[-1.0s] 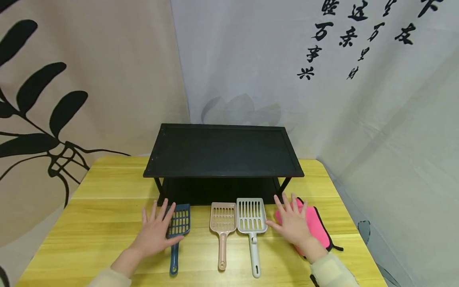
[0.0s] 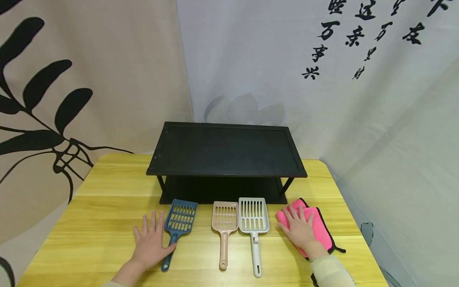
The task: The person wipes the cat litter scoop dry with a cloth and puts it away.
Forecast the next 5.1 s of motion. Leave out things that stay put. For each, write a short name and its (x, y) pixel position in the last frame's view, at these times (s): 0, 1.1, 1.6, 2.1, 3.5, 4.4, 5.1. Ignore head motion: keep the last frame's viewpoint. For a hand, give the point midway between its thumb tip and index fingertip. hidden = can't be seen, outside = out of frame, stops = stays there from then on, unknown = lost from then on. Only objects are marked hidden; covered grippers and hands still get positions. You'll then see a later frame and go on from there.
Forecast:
blue litter scoop: (179, 226) (183, 227) (186, 220) (199, 216) (218, 222) (236, 221) (232, 216)
pink cloth with black trim: (308, 226) (308, 229) (306, 233) (305, 228) (282, 223) (268, 220) (264, 220)
left hand: (166, 228) (168, 237) (168, 228) (181, 224) (199, 225) (218, 222) (222, 216)
right hand: (275, 215) (280, 217) (289, 216) (294, 208) (271, 204) (252, 203) (235, 218)

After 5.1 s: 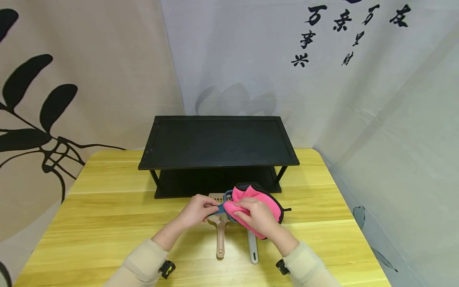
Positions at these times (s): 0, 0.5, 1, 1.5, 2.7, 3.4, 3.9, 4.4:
blue litter scoop: (225, 207) (229, 209) (231, 208) (232, 209) (235, 214) (218, 205) stops
pink cloth with black trim: (256, 209) (258, 209) (265, 208) (268, 210) (261, 210) (269, 206) (247, 207) (243, 210)
left hand: (216, 208) (217, 209) (215, 210) (213, 211) (218, 215) (198, 212) (204, 207) (206, 210)
right hand: (229, 209) (234, 209) (242, 207) (253, 203) (239, 200) (260, 190) (238, 194) (232, 198)

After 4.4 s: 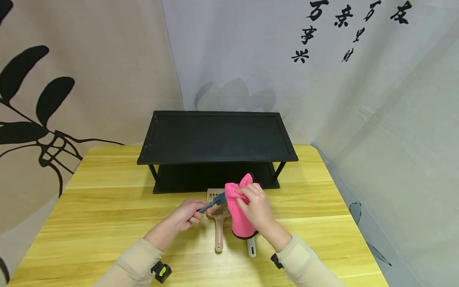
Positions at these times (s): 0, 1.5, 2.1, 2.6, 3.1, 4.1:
blue litter scoop: (219, 199) (228, 218) (227, 216) (232, 217) (229, 214) (214, 193)
pink cloth with black trim: (242, 206) (256, 203) (262, 209) (241, 208) (243, 207) (269, 206)
left hand: (205, 205) (209, 214) (206, 211) (207, 210) (204, 208) (190, 194)
right hand: (231, 194) (238, 191) (244, 196) (240, 191) (240, 192) (269, 185)

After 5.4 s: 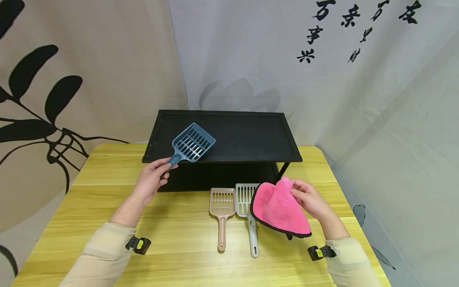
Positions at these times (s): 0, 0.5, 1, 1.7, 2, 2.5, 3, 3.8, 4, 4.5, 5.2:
blue litter scoop: (188, 148) (181, 146) (183, 144) (184, 143) (183, 140) (182, 138) (179, 134) (178, 130) stops
left hand: (168, 161) (167, 158) (167, 158) (176, 171) (177, 166) (169, 166) (172, 162) (187, 178) (196, 191) (207, 218) (215, 223)
right hand: (283, 189) (282, 190) (285, 191) (289, 192) (290, 192) (292, 194) stops

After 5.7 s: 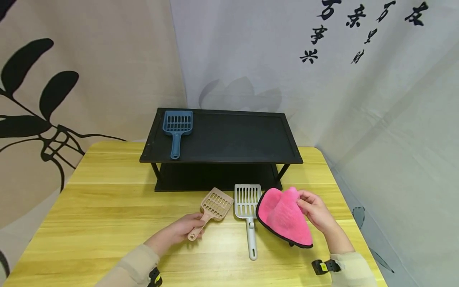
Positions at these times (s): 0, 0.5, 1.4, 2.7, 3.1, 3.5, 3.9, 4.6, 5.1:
beige-pink litter scoop: (212, 210) (207, 206) (215, 205) (225, 205) (230, 207) (231, 205) (229, 207) (231, 212) (233, 210)
pink cloth with black trim: (284, 218) (284, 216) (274, 209) (254, 209) (257, 209) (265, 207) (272, 206) (249, 207) (255, 208)
left hand: (202, 219) (190, 212) (195, 208) (212, 205) (212, 205) (211, 204) (206, 206) (214, 209) (213, 207)
right hand: (290, 199) (289, 198) (278, 190) (227, 206) (233, 207) (242, 204) (259, 192) (231, 191) (240, 195)

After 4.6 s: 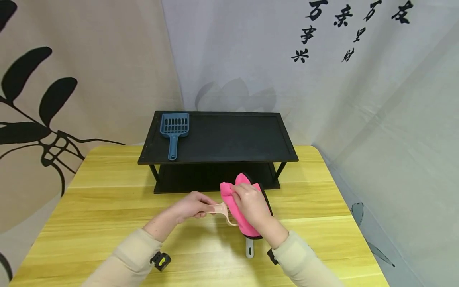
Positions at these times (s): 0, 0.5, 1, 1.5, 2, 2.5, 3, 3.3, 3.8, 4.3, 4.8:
beige-pink litter scoop: (227, 210) (230, 207) (220, 200) (214, 190) (218, 193) (222, 194) (220, 198) (224, 212) (227, 213) (225, 210) (232, 218)
pink cloth with black trim: (245, 205) (252, 206) (267, 205) (252, 202) (241, 205) (248, 201) (265, 197) (259, 193) (253, 202) (263, 203) (238, 200)
left hand: (212, 208) (210, 206) (198, 203) (195, 198) (204, 200) (202, 201) (200, 201) (205, 209) (208, 208) (203, 206) (208, 212)
right hand: (227, 190) (236, 193) (257, 190) (250, 186) (230, 191) (241, 186) (260, 180) (249, 178) (235, 192) (248, 191) (239, 187)

